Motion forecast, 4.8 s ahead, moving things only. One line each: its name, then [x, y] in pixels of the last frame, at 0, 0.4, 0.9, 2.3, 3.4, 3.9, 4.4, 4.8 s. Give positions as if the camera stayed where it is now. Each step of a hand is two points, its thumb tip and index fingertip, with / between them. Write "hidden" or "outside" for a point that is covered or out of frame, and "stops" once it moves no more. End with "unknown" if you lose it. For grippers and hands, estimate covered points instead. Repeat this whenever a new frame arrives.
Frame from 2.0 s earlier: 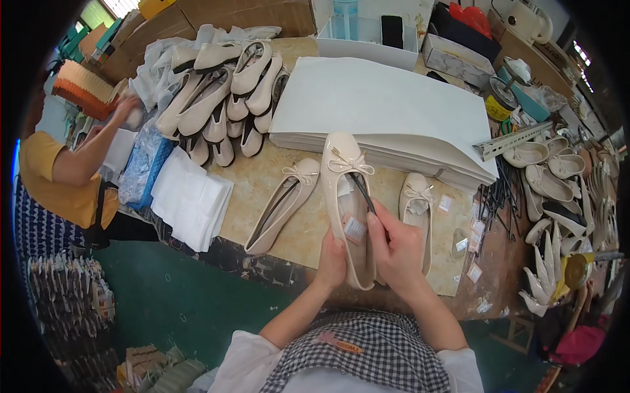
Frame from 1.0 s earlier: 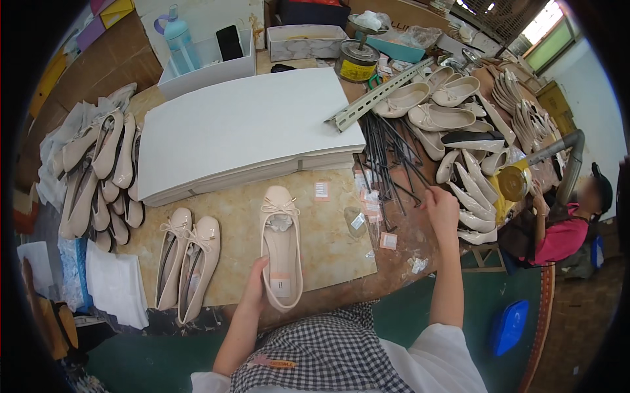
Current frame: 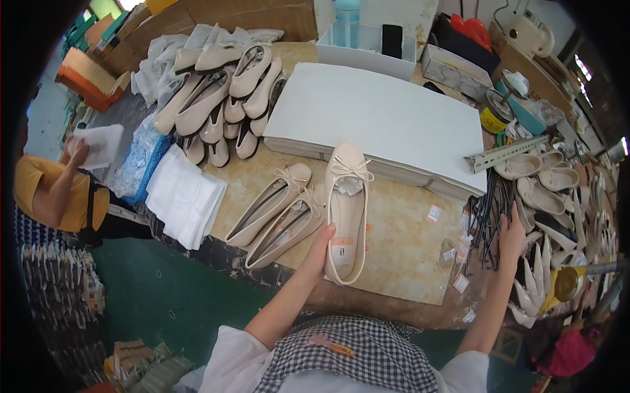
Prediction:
beige ballet flat with bow: [346, 213] [337, 207] [333, 208] hidden hidden hidden hidden hidden
beige ballet flat with bow: hidden hidden hidden [555, 203] [381, 226] [341, 210] [334, 220] [334, 220]
beige ballet flat with bow: hidden hidden hidden [525, 171] [525, 171] [376, 235] [377, 222] [377, 222]
beige ballet flat with bow: hidden hidden hidden hidden [531, 195] [510, 213] [408, 242] [405, 233]
thin black plastic stick: [465, 213] [372, 223] [343, 207] hidden hidden hidden hidden hidden
white tissue paper sheet: hidden hidden hidden hidden hidden hidden [377, 115] [394, 303]
left hand: [329, 220]/[356, 217] [321, 218]/[330, 204] [330, 242]/[336, 213] [166, 106]/[165, 91] [345, 289]/[347, 250] [345, 254]/[339, 233] [382, 117]/[380, 98] [406, 294]/[405, 280]
right hand: [505, 215]/[515, 201] [377, 245]/[368, 223] [347, 229]/[350, 208] [529, 204]/[540, 194] [448, 221]/[444, 205] [512, 233]/[508, 235] [389, 292]/[391, 278] [397, 270]/[387, 255]

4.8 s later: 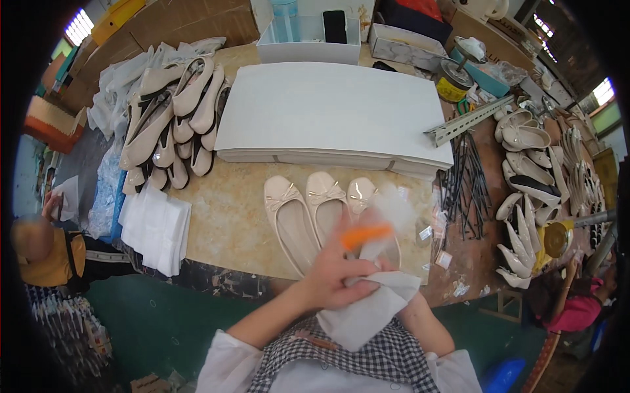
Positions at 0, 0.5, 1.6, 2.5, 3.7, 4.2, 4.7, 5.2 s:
beige ballet flat with bow: [291, 226] [291, 226] [291, 226] [291, 226] [291, 226] [277, 217] [286, 227] [289, 226]
white tissue paper sheet: [372, 295] [389, 245] [370, 209] stops
white tissue paper sheet: hidden hidden [342, 122] [330, 204] hidden hidden hidden [327, 206]
white tissue paper sheet: hidden hidden hidden hidden [375, 266] [296, 229] [286, 210] [290, 188]
left hand: [381, 286]/[377, 271] [399, 288]/[385, 281] [346, 139]/[343, 132] [364, 284]/[349, 284] [365, 255]/[369, 243] [328, 271]/[319, 267] [336, 278]/[324, 278] [272, 245]/[293, 236]
right hand: [370, 260]/[359, 246] [395, 246]/[392, 228] [404, 238]/[411, 209] [334, 221]/[325, 206] [374, 249]/[361, 234] [309, 233]/[296, 218] [289, 208]/[286, 172] [427, 198]/[426, 184]

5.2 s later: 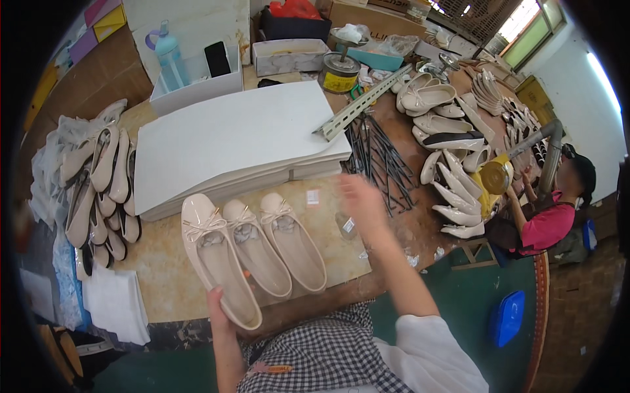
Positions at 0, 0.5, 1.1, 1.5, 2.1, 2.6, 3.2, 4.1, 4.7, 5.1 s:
beige ballet flat with bow: [220, 261] [221, 253] [209, 240] [225, 250] [180, 283] stops
beige ballet flat with bow: [258, 249] [258, 249] [258, 249] [258, 249] [244, 258] [225, 235] [218, 277] [218, 277] [218, 277] [221, 269]
beige ballet flat with bow: [293, 242] [293, 242] [293, 242] [293, 242] [293, 242] [293, 242] [293, 242] [222, 230] [240, 249] [239, 285]
thin black plastic stick: hidden [381, 158] [228, 234] [227, 245] [178, 288] [178, 288] [178, 288] [178, 288] [178, 288] hidden
thin black plastic stick: hidden hidden hidden hidden [389, 156] [237, 233] [197, 287] [197, 287] [197, 287] hidden
thin black plastic stick: hidden hidden hidden hidden hidden hidden hidden [245, 230] [246, 245] hidden
left hand: [213, 284]/[231, 270] [202, 272]/[235, 258] [199, 264]/[215, 244] [215, 271]/[234, 259] [231, 271]/[252, 259] [220, 254]/[225, 240] [222, 274]/[208, 256] [214, 246]/[231, 233] [246, 260]/[252, 249] [228, 294]/[217, 277]
right hand: [341, 193]/[336, 180] [380, 159]/[383, 166] [240, 254]/[235, 239] [240, 267]/[233, 249] [386, 172]/[388, 169] [258, 253]/[251, 236] [331, 203]/[328, 195] [268, 254]/[259, 238] [254, 260]/[250, 240] [296, 243]/[289, 234]

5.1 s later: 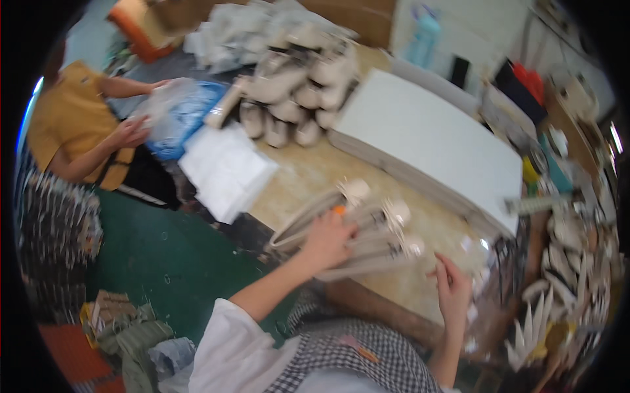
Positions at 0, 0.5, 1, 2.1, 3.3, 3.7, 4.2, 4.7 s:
beige ballet flat with bow: [317, 212] [200, 79] hidden hidden hidden hidden hidden hidden
beige ballet flat with bow: [362, 232] [216, 65] hidden hidden hidden hidden hidden hidden
beige ballet flat with bow: [374, 258] [230, 61] hidden hidden hidden hidden hidden hidden
beige ballet flat with bow: hidden hidden hidden [381, 212] [405, 238] stops
beige ballet flat with bow: hidden hidden hidden [573, 270] [447, 238] stops
white tissue paper sheet: hidden hidden hidden hidden [454, 149] [465, 209] [439, 285] [441, 261]
left hand: [348, 254]/[353, 235] [213, 72]/[211, 73] [266, 70]/[268, 54] [353, 204]/[366, 210] [459, 216]/[471, 187] [462, 241]/[464, 229] [446, 276]/[453, 265] [419, 330]/[424, 304]
right hand: [440, 266]/[438, 255] [468, 284]/[470, 273] [549, 313]/[556, 302] [539, 259]/[541, 259] [443, 274]/[445, 266] [476, 295]/[481, 278] [432, 300]/[458, 266] [435, 268]/[446, 246]

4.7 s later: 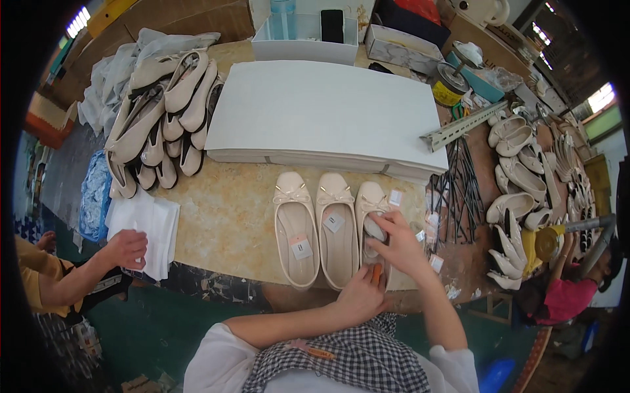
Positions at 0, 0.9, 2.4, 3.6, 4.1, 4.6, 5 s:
beige ballet flat with bow: [296, 230] [296, 230] [296, 230] [285, 220] [292, 228] [281, 223] [291, 199]
thin black plastic stick: hidden hidden hidden hidden hidden [454, 209] [322, 208]
white tissue paper sheet: [375, 226] hidden [375, 211] stops
white tissue paper sheet: hidden [392, 243] [334, 207] stops
white tissue paper sheet: hidden hidden [320, 106] [284, 211] [330, 213] stops
left hand: [386, 302]/[379, 274] [392, 249]/[390, 236] [333, 115]/[327, 93] [331, 279]/[321, 261] [271, 245]/[262, 224] [246, 228]/[295, 224] [261, 214]/[296, 204]
right hand: [372, 236]/[375, 209] [414, 244]/[396, 229] [384, 246]/[389, 219] [293, 220]/[291, 202] [454, 210]/[457, 208] [462, 215]/[466, 216] [337, 241]/[333, 222]

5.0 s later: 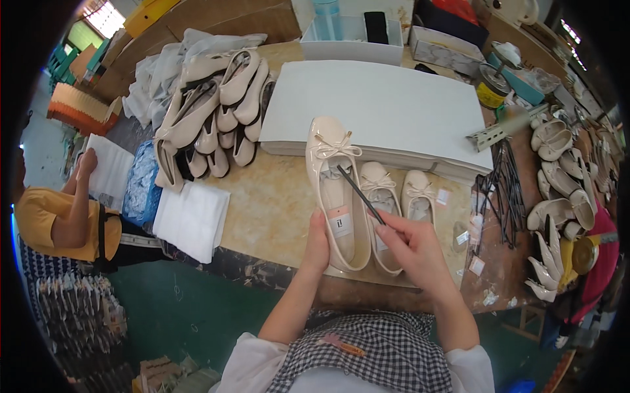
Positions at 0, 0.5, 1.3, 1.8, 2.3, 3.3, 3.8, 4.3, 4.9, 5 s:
beige ballet flat with bow: [338, 194] [336, 203] [269, 215] [269, 215] [269, 215] [269, 215] [269, 215] [269, 215] [263, 222] [255, 198]
beige ballet flat with bow: [382, 211] [382, 211] [364, 222] [345, 202] [345, 212] [306, 221] [306, 221] [306, 221] [310, 213] [310, 200]
beige ballet flat with bow: [418, 208] [418, 208] [418, 208] [418, 208] [418, 208] [393, 220] [361, 199] [357, 211] [313, 254] [314, 240]
thin black plastic stick: [367, 203] [342, 198] [263, 219] [263, 219] [263, 219] [263, 219] [263, 219] [263, 219] hidden hidden
thin black plastic stick: hidden hidden [503, 189] [370, 201] [352, 209] [303, 225] [303, 225] [303, 225] hidden hidden
thin black plastic stick: hidden hidden hidden hidden hidden [500, 222] [392, 211] [375, 199] hidden hidden
left hand: [308, 206]/[342, 199] [318, 226]/[341, 210] [344, 225]/[377, 228] [334, 215]/[345, 202] [332, 229]/[341, 218] [352, 223]/[390, 237] [338, 213]/[352, 201] [352, 231]/[359, 210] [303, 246]/[301, 226] [289, 231]/[285, 212]
right hand: [381, 233]/[378, 214] [343, 225]/[344, 206] [498, 210]/[500, 205] [383, 224]/[379, 210] [358, 239]/[360, 217] [502, 229]/[506, 225] [404, 233]/[397, 215] [376, 213]/[376, 195] [414, 231]/[407, 221] [430, 234]/[423, 225]

